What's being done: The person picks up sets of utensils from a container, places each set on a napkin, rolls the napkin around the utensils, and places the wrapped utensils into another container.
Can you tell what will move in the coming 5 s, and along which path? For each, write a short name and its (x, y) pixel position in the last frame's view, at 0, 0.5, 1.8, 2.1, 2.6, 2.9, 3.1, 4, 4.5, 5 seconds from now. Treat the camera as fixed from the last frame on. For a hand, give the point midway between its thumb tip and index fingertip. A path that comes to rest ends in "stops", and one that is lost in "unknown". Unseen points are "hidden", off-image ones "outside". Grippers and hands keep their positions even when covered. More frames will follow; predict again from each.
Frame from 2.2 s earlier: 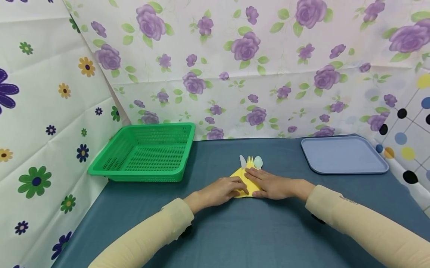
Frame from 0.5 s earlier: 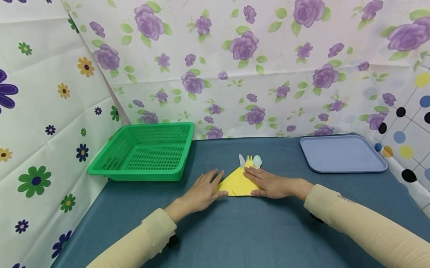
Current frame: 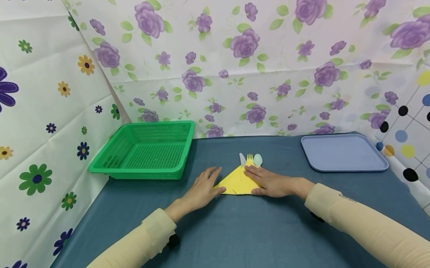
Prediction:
left hand: (221, 177) (221, 178) (218, 180) (219, 177) (220, 173) (220, 171) (220, 172) (234, 176) stops

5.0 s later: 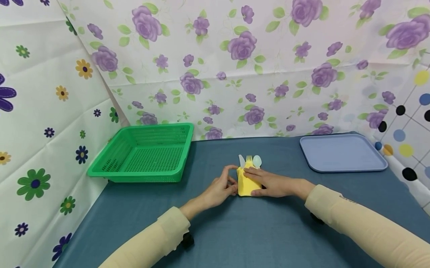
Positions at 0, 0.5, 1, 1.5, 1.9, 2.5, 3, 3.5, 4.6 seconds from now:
left hand: (235, 176) (244, 187) (244, 188) (248, 188) (250, 190) (250, 190) (248, 190) stops

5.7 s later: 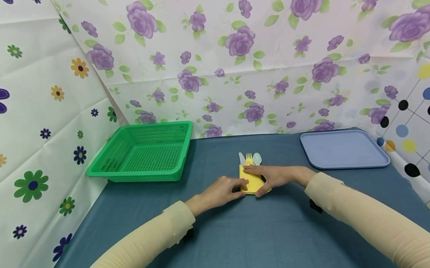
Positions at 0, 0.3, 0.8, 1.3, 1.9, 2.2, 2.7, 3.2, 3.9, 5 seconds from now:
left hand: (244, 190) (244, 190) (243, 190) (243, 191) (244, 189) (244, 191) (245, 187) (246, 186) (241, 175) (242, 180)

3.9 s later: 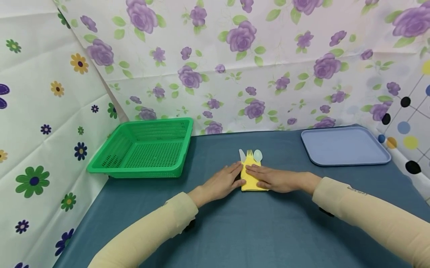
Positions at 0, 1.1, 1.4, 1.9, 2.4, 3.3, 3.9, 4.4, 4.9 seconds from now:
left hand: (242, 172) (242, 177) (242, 178) (244, 185) (245, 187) (237, 167) (233, 165) (236, 167) (242, 172)

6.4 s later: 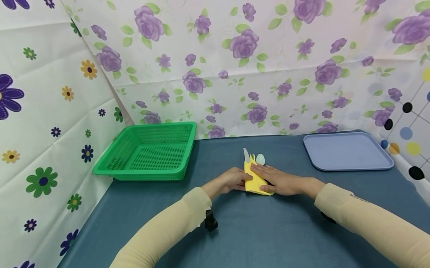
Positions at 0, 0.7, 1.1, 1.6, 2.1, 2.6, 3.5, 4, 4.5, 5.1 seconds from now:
yellow napkin with plastic cutlery: (255, 176) (254, 175) (253, 171) (252, 167) (252, 166) (253, 164) (250, 159) (249, 156) stops
left hand: (250, 177) (251, 176) (251, 171) (249, 168) (249, 166) (252, 168) (250, 163) (249, 161) stops

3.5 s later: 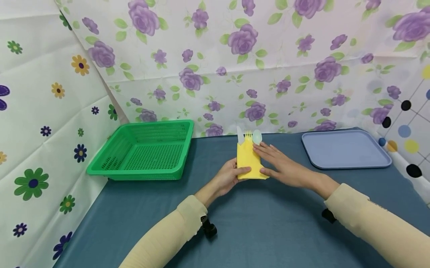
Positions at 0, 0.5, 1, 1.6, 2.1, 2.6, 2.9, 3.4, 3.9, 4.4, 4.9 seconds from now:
right hand: (253, 159) (257, 156) (258, 156) (258, 161) (258, 163) (258, 165) (258, 166) (258, 167) (258, 166) stops

